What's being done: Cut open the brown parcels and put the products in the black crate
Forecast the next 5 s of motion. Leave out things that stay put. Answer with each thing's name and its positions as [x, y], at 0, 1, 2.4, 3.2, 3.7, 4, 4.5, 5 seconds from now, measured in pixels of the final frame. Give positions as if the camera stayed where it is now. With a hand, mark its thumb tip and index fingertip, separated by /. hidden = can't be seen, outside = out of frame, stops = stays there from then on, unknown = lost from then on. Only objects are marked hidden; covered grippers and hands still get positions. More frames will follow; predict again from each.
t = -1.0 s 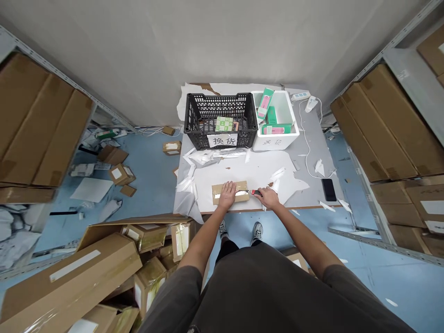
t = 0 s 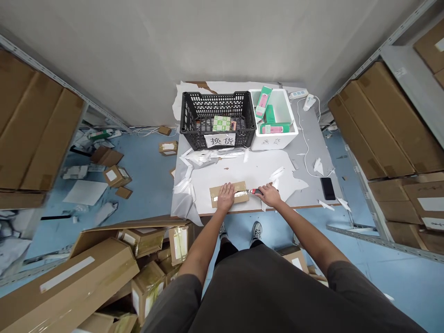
small taped brown cardboard box: [228, 194] [232, 193] [232, 194] [218, 189] stops
red and black utility knife: [256, 191] [256, 189] [263, 184] [225, 173] [238, 182] [246, 188] [242, 190] [251, 196]
left hand: [234, 191]/[234, 183] [241, 189]/[239, 182] [241, 190]/[240, 184] [214, 210]/[218, 195] [225, 205]/[227, 192] [228, 201]/[228, 185] [229, 200]/[227, 182] [227, 191]/[229, 183]
right hand: [254, 193]/[257, 190] [256, 190]/[259, 188] [263, 185]/[265, 187] [221, 179]/[225, 176] unknown

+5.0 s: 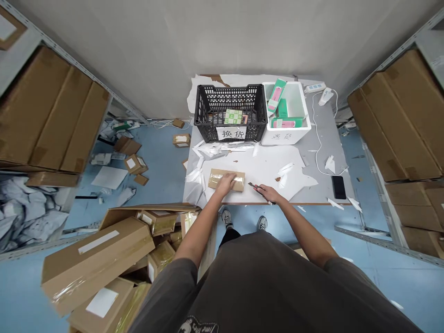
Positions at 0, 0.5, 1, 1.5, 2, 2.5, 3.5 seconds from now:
red and black utility knife: [258, 189] [252, 186] [253, 184] [253, 181] [261, 188] [243, 173] [244, 186]
left hand: [235, 183]/[237, 175] [235, 181]/[238, 174] [237, 182]/[238, 175] [236, 181]/[237, 176] [237, 181]/[237, 174] [233, 204]/[227, 186] [232, 189]/[224, 180]
right hand: [256, 188]/[257, 193] [251, 187]/[251, 186] [253, 186]/[253, 184] [253, 184]/[253, 182] [254, 189]/[257, 190] [238, 176]/[242, 177] [239, 189]/[240, 184]

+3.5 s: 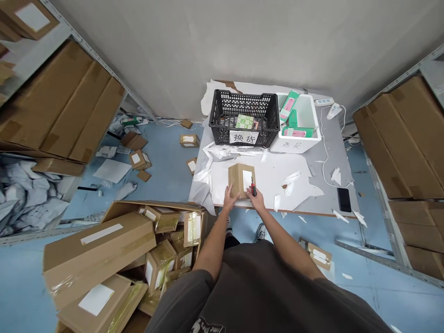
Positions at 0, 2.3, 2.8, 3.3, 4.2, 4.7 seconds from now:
red and black utility knife: [253, 190] hidden [237, 171] [237, 172] [257, 193] [264, 193]
left hand: [240, 192]/[232, 183] [242, 187]/[230, 171] [242, 186]/[229, 172] [242, 186]/[230, 172] [243, 186]/[231, 172] [244, 187]/[244, 178]

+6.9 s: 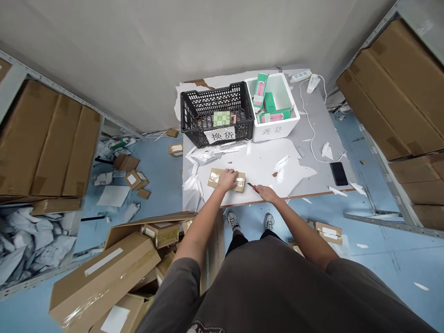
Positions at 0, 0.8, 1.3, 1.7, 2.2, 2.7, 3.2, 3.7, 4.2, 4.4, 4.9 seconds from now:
red and black utility knife: [255, 189] [253, 180] [257, 178] [247, 188] [227, 166] [233, 179] [246, 179] stops
left hand: [235, 181]/[238, 175] [239, 183]/[239, 175] [239, 184]/[239, 175] [236, 183]/[237, 174] [223, 190]/[217, 179] [219, 197]/[227, 187] [232, 194]/[228, 180] [231, 195]/[228, 182] stops
right hand: [256, 185]/[255, 193] [253, 184]/[253, 181] [257, 181]/[257, 179] [244, 188]/[248, 188] [225, 170]/[229, 166] [229, 184]/[235, 180] [242, 178]/[246, 180] [242, 183]/[244, 182] [245, 184]/[248, 184] stops

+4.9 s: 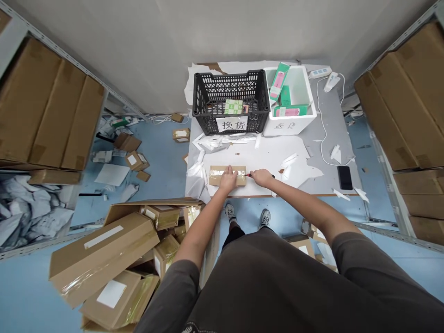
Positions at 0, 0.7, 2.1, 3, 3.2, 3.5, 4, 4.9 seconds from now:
red and black utility knife: [251, 175] [256, 179] [254, 179] [254, 181] [251, 180] [250, 183] [258, 182] [255, 179]
left hand: [235, 187]/[237, 175] [235, 188]/[238, 176] [241, 188]/[239, 176] [242, 189]/[240, 172] [241, 190]/[239, 170] [241, 189]/[239, 172] [235, 177]/[239, 169] [239, 176]/[240, 169]
right hand: [253, 177]/[252, 177] [250, 182]/[255, 184] [253, 178]/[256, 182] [252, 178]/[255, 185] [252, 178]/[253, 185] [249, 180]/[251, 188] [260, 178]/[259, 187] [254, 180]/[254, 178]

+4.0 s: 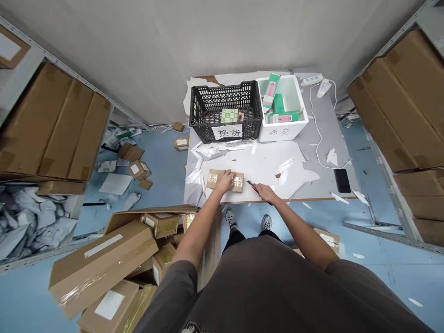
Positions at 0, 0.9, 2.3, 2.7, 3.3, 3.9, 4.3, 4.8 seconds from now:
red and black utility knife: [255, 188] [252, 184] [288, 178] [291, 181] stops
left hand: [231, 183]/[235, 175] [235, 182]/[236, 175] [234, 179]/[232, 172] [234, 177]/[230, 172] [226, 186]/[223, 175] [208, 184]/[208, 174] [219, 188]/[221, 190] [225, 200]/[222, 199]
right hand: [255, 184]/[256, 192] [250, 186]/[251, 183] [294, 173]/[290, 177] [266, 179]/[264, 173] [232, 175]/[230, 170] [221, 178]/[225, 167] [235, 174]/[237, 170] [235, 176]/[234, 169]

